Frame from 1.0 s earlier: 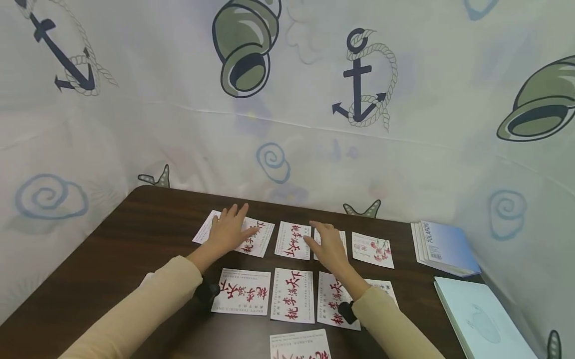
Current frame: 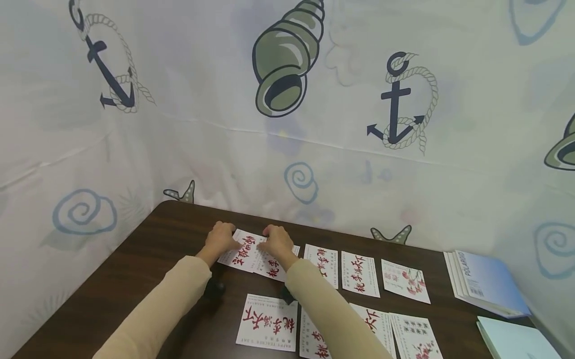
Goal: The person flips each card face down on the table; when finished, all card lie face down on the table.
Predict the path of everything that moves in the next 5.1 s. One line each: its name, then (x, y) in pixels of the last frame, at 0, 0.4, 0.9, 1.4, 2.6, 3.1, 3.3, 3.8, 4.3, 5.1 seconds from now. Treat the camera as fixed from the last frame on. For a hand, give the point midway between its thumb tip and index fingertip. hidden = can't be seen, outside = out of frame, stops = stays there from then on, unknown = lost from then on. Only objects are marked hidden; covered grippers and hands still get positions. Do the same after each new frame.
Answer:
white card with red calligraphy: (275, 263) (275, 263) (275, 263) (275, 263) (275, 263) (278, 259) (278, 257) (277, 258) (272, 256) (277, 246)
left hand: (230, 238) (230, 238) (224, 229) (236, 219) (214, 245) (221, 240) (250, 234) (264, 233) (262, 226) (257, 243)
right hand: (254, 240) (254, 240) (242, 241) (235, 233) (257, 243) (288, 249) (288, 249) (286, 248) (262, 248) (284, 245)

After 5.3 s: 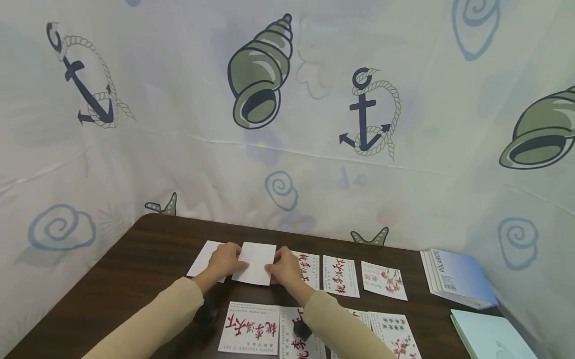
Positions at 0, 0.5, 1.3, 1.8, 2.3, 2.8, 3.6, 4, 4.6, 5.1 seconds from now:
white card with red calligraphy: (305, 269) (305, 269) (305, 269) (304, 267) (302, 265) (298, 265) (305, 262) (305, 255) (297, 273) (297, 273)
left hand: (236, 263) (236, 266) (244, 256) (283, 246) (284, 244) (283, 243) (289, 243) (285, 253) (279, 266) (280, 269)
right hand: (263, 262) (263, 265) (309, 260) (312, 256) (305, 254) (283, 262) (295, 254) (311, 251) (306, 273) (306, 274)

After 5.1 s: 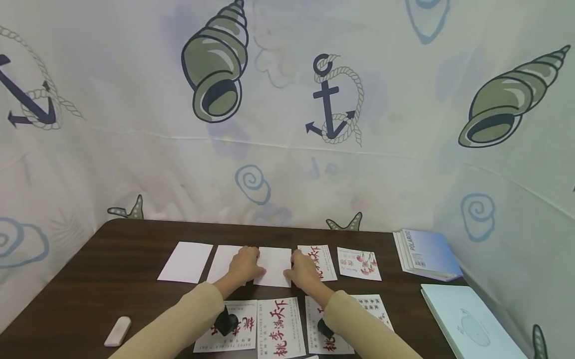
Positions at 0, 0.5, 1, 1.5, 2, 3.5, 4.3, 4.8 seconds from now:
white card with red calligraphy: (317, 262) (317, 262) (316, 264) (315, 261) (316, 260) (314, 257) (324, 243) (318, 258)
left hand: (255, 265) (253, 267) (253, 268) (260, 255) (289, 240) (299, 237) (303, 248) (298, 260)
right hand: (281, 267) (304, 243) (318, 248) (319, 248) (319, 247) (301, 256) (330, 238) (326, 257)

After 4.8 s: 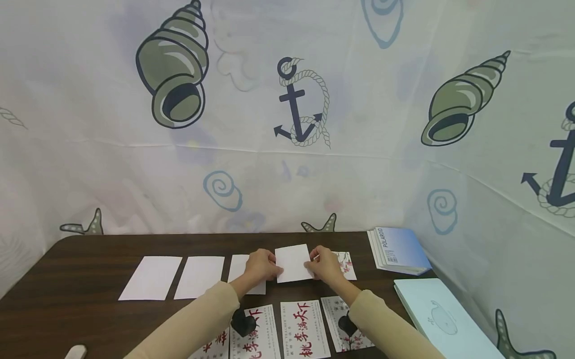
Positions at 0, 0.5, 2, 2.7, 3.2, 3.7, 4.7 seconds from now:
small card with pink blossoms: (339, 265) (339, 265) (333, 261) (336, 262) (331, 257) (339, 244) (336, 254)
left hand: (273, 266) (271, 273) (284, 251) (312, 245) (309, 244) (315, 240) (310, 257)
right hand: (301, 261) (299, 271) (342, 257) (340, 255) (322, 256) (330, 249) (344, 255)

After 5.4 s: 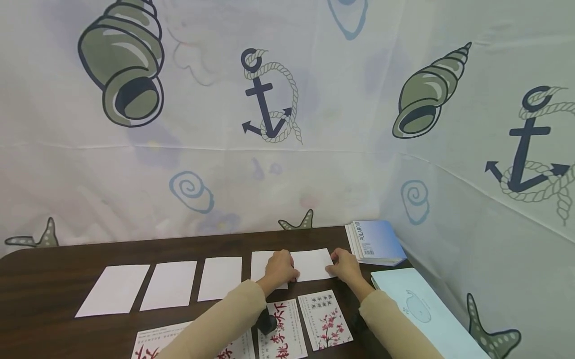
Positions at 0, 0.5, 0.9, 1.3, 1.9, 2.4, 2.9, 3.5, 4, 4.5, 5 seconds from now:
wide white card with red calligraphy: (157, 345) (157, 345) (157, 345) (157, 345) outside outside outside (124, 355) (139, 338) outside outside
left hand: (288, 271) (286, 273) (279, 260) (220, 281) (131, 340) (126, 346) (122, 338) (130, 317) (123, 336) outside outside
right hand: (323, 264) (323, 264) (302, 255) (240, 282) (182, 328) (181, 331) (162, 332) (127, 344) (164, 320) (160, 351) (159, 357)

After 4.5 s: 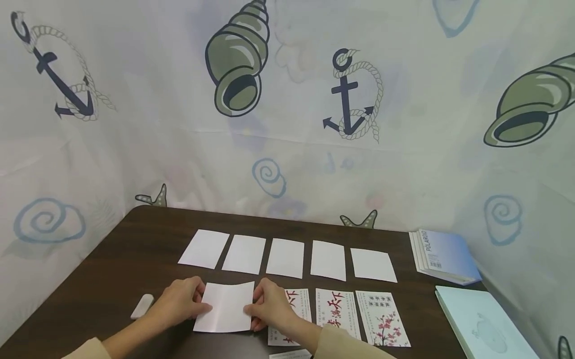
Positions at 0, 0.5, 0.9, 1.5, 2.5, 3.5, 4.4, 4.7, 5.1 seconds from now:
tall white card with red calligraphy: (290, 316) (290, 316) (290, 316) (290, 316) (289, 311) (294, 302) (283, 310) stops
left hand: (200, 301) (197, 302) (198, 302) (199, 301) (268, 285) (277, 277) (260, 300) (259, 304) (257, 306)
right hand: (241, 304) (240, 309) (246, 303) (298, 289) (300, 288) (282, 283) (294, 303) stops

